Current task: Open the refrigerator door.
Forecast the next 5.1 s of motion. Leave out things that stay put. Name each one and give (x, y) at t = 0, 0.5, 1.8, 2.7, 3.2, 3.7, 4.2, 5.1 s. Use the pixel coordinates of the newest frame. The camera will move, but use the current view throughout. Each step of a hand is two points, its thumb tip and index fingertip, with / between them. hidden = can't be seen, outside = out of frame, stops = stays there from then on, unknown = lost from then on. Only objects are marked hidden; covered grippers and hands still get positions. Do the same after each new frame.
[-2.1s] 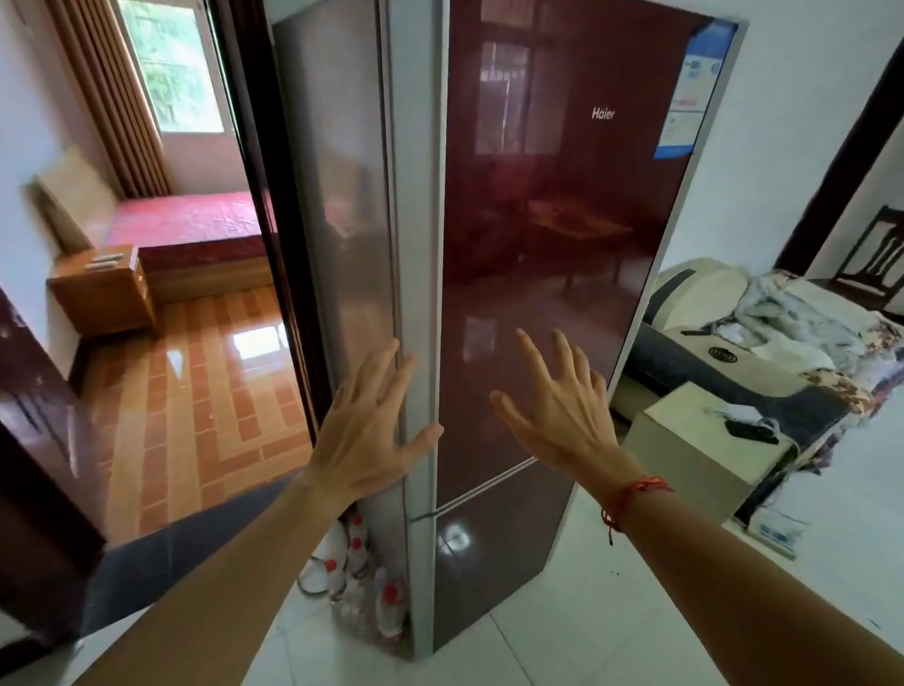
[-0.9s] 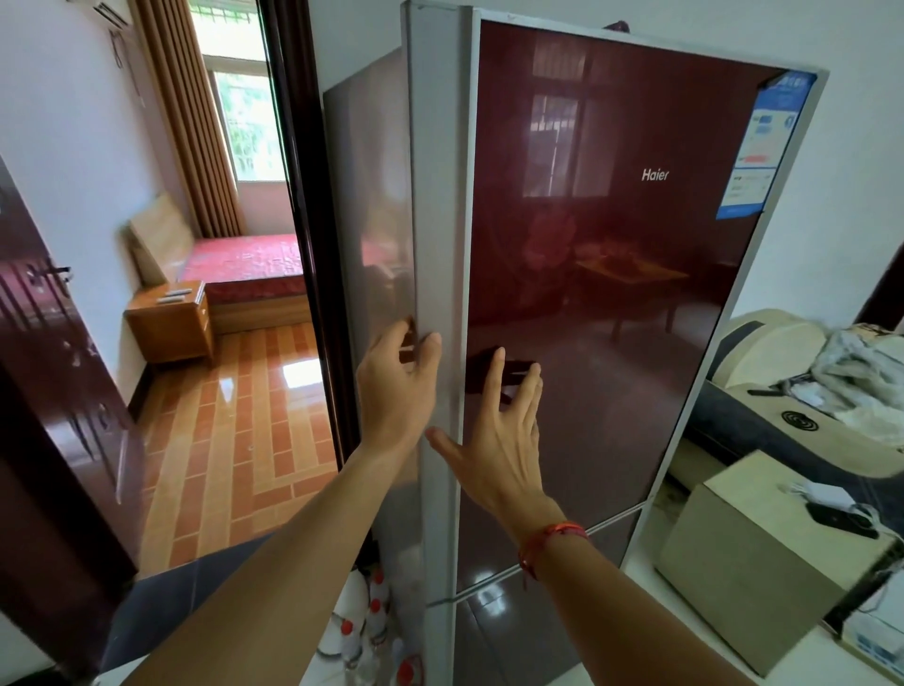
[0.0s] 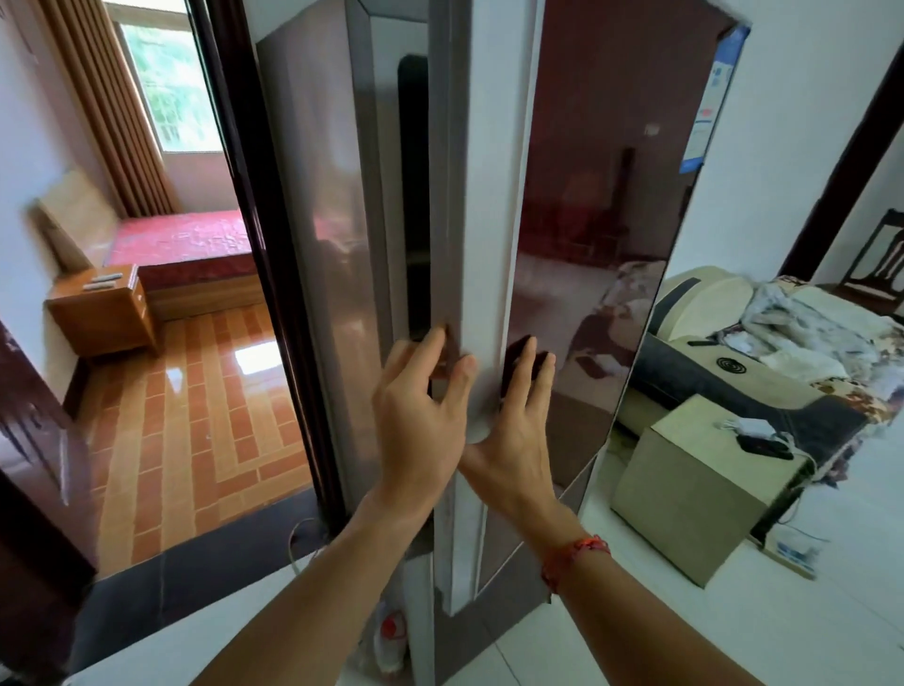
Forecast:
upper refrigerator door: (579, 269) (633, 309) outside outside (894, 272) (884, 288) stops
left hand: (467, 359)/(449, 329) (628, 469)/(612, 403) (812, 453)/(810, 441) outside outside outside outside/(880, 323) (641, 367)/(603, 296)
right hand: (422, 429)/(535, 339) (563, 490)/(649, 394) outside outside outside outside outside (742, 366)/(779, 303)

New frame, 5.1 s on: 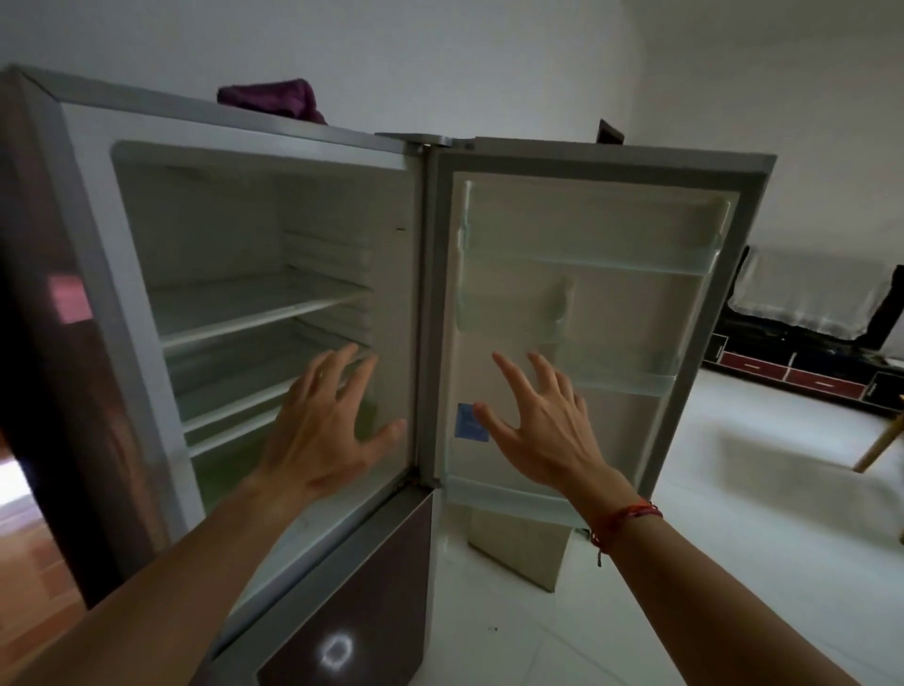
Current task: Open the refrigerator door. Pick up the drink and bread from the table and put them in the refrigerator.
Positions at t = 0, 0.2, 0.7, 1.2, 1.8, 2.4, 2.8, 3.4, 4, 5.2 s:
left hand: (401, 419)/(369, 358) (422, 419)/(391, 358) (507, 428)/(486, 368) (717, 532)/(698, 440) outside outside outside outside outside outside
right hand: (478, 402)/(498, 347) (492, 406)/(513, 349) (570, 427)/(600, 371) (862, 594)/outside outside outside outside outside outside outside

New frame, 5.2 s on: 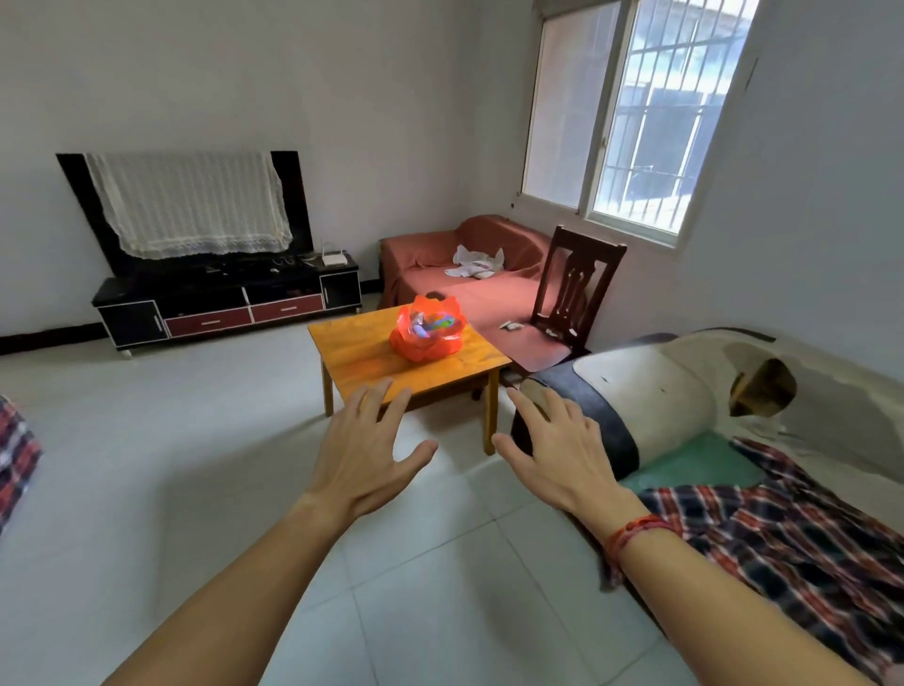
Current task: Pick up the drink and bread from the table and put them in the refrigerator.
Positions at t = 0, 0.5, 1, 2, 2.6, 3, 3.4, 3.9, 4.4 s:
left hand: (432, 438)/(406, 394) (440, 332)/(418, 310) (424, 286)/(410, 280) (431, 278)/(418, 276) (426, 300)/(421, 291) (424, 315)/(419, 316) (423, 326)/(415, 335) (428, 328)/(419, 335) (430, 323)/(417, 327)
right hand: (499, 431)/(512, 385) (483, 334)/(490, 309) (452, 291)/(459, 274) (448, 280)/(452, 272) (435, 286)/(438, 281) (425, 299)/(428, 299) (417, 311)/(426, 316) (415, 314)/(424, 318) (424, 298)/(431, 299)

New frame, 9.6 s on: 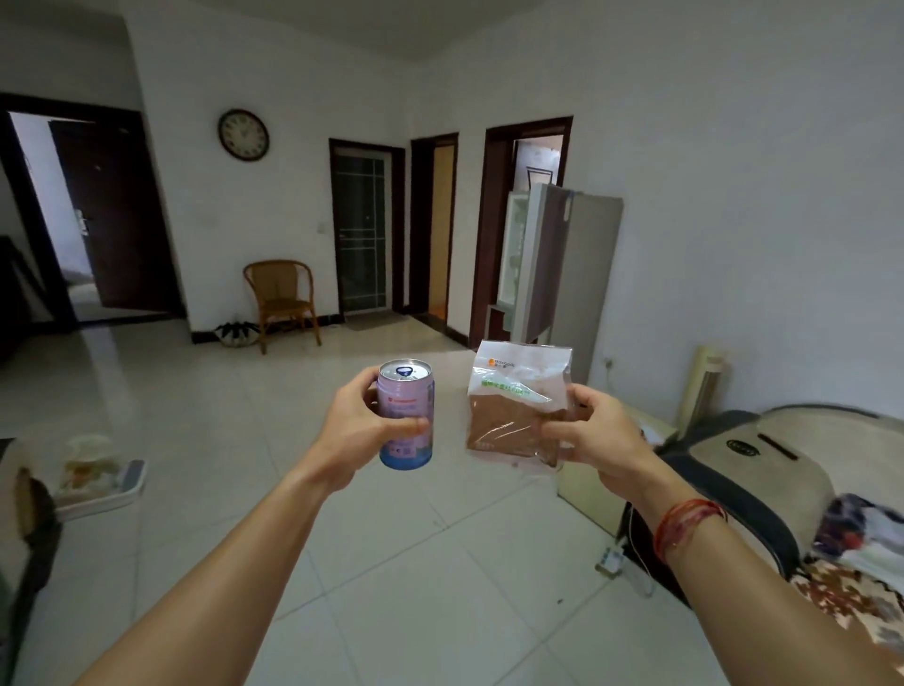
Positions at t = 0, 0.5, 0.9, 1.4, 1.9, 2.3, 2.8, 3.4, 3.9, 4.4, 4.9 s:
purple and blue drink can: (405, 414) (377, 368) (361, 323) (377, 300) (391, 278) (387, 269) (394, 262) (418, 250) (433, 245) (459, 243) (490, 236)
packet of brown bread: (520, 402) (468, 362) (431, 324) (431, 300) (432, 278) (422, 271) (425, 264) (444, 254) (455, 250) (479, 244) (508, 237)
left hand: (428, 426)/(409, 376) (393, 377)/(378, 338) (375, 328)/(365, 300) (387, 303)/(378, 283) (398, 280)/(390, 265) (393, 270)/(387, 257) (399, 264)/(395, 252) (422, 252)/(419, 243) (436, 246)/(435, 239) (460, 246)/(462, 237) (491, 240)/(493, 231)
right hand: (538, 439)/(535, 402) (483, 385)/(480, 361) (440, 338)/(441, 321) (437, 309)/(438, 296) (437, 284)/(438, 274) (427, 277)/(427, 269) (428, 269)/(428, 261) (446, 258)/(448, 251) (457, 254)/(459, 248) (479, 248)/(482, 243) (508, 241)/(511, 236)

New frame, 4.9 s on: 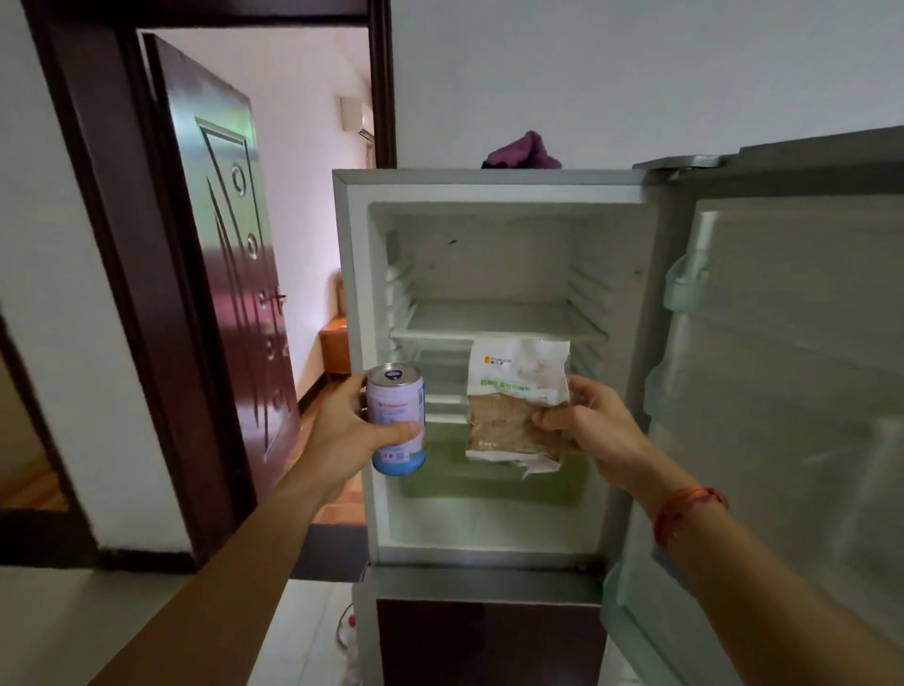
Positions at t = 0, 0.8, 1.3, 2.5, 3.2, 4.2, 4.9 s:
purple and blue drink can: (395, 419) (437, 301) (454, 291) stops
packet of brown bread: (517, 402) (516, 296) (520, 283) (516, 286) (513, 282) stops
left hand: (412, 436)/(401, 385) (453, 308)/(439, 281) (468, 297)/(457, 274) (472, 296)/(463, 279) (471, 289)/(459, 275) (467, 315)/(443, 284) (439, 362)/(418, 323)
right hand: (535, 425)/(531, 391) (529, 309)/(529, 288) (531, 294)/(536, 277) (527, 298)/(523, 285) (518, 291)/(527, 282) (511, 311)/(529, 280) (496, 351)/(518, 312)

